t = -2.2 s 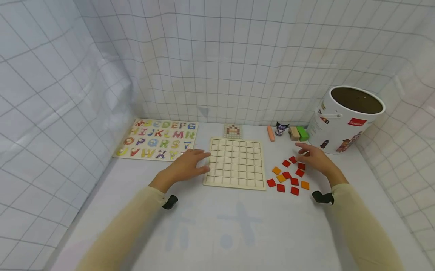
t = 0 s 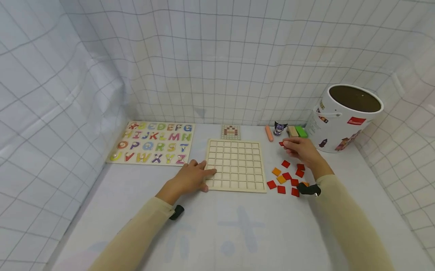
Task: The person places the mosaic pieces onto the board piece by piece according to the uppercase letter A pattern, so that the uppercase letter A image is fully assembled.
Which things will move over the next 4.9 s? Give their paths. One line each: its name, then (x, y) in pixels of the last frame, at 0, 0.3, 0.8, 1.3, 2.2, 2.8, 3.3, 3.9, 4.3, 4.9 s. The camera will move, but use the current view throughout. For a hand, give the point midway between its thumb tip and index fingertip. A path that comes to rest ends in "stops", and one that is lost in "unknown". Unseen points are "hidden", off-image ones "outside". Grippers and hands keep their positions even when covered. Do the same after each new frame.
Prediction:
red square mosaic tile: (281, 143) (260, 141) (235, 144) stops
red square mosaic tile: (300, 166) (300, 166) (300, 166) (300, 166) (300, 166) (301, 165) (302, 165) (303, 153) (285, 145) (244, 145)
right hand: (276, 141) (254, 140) (228, 143) (227, 143) (286, 154) (292, 165) (294, 164) (294, 151) (278, 144) (238, 145)

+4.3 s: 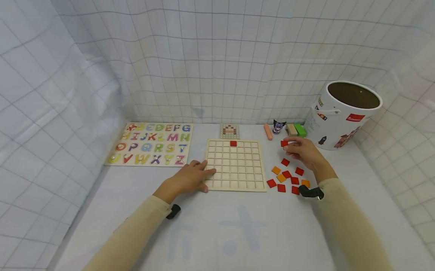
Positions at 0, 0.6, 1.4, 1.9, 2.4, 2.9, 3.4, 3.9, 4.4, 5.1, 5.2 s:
red square mosaic tile: (284, 143) (243, 144) (225, 149) stops
red square mosaic tile: (285, 162) (285, 162) (285, 162) (285, 162) (285, 162) (285, 161) (286, 158) (282, 153) (264, 146) (221, 154) (220, 154)
right hand: (277, 143) (237, 145) (219, 149) (239, 143) (279, 158) (276, 162) (278, 160) (272, 153) (257, 145) (214, 154) (213, 155)

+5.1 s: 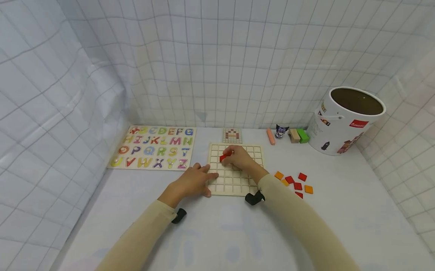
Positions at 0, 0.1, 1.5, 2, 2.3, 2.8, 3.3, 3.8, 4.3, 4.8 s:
red square mosaic tile: (302, 177) (302, 177) (302, 177) (303, 176) (302, 176) (303, 171) (303, 166) (298, 158) (261, 154) (227, 161)
right hand: (216, 158) (216, 158) (295, 167) (291, 177) (292, 177) (292, 173) (292, 168) (289, 157) (255, 153) (221, 161)

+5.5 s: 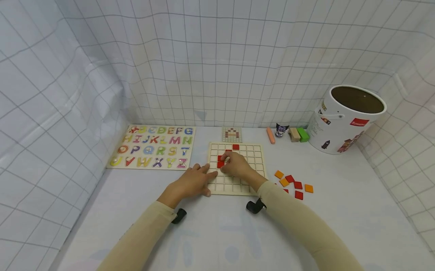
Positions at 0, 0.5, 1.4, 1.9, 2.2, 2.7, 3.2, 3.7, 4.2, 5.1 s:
red square mosaic tile: (274, 187) (274, 187) (274, 187) (274, 188) (275, 189) (275, 173) (243, 163) (221, 170) stops
right hand: (214, 165) (244, 159) (268, 187) (267, 189) (269, 189) (267, 174) (236, 164) (213, 172) (214, 172) (261, 167)

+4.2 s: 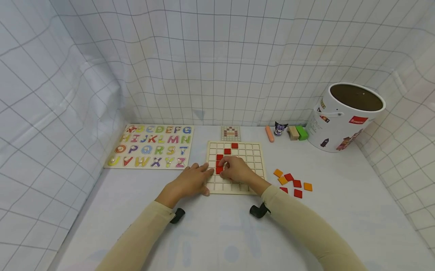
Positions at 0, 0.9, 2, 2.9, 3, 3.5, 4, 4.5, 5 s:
red square mosaic tile: (289, 177) hidden (290, 177) (282, 150) (277, 147) (252, 146) (242, 151) stops
right hand: (213, 171) (260, 166) (281, 178) (273, 148) (268, 146) (244, 146) (235, 152) (240, 149) (287, 169)

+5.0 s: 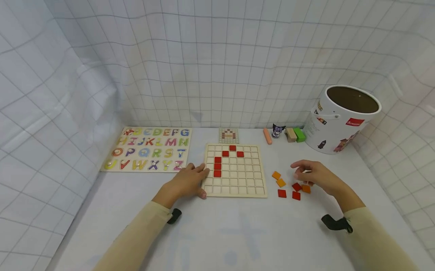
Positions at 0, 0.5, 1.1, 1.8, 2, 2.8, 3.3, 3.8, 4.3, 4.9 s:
red square mosaic tile: (296, 187) (297, 186) (297, 185) (295, 174) (290, 170) (254, 157) (248, 160) stops
right hand: (285, 171) (289, 183) (289, 186) (286, 173) (282, 169) (246, 157) (241, 160) (243, 160) (281, 181) (287, 194)

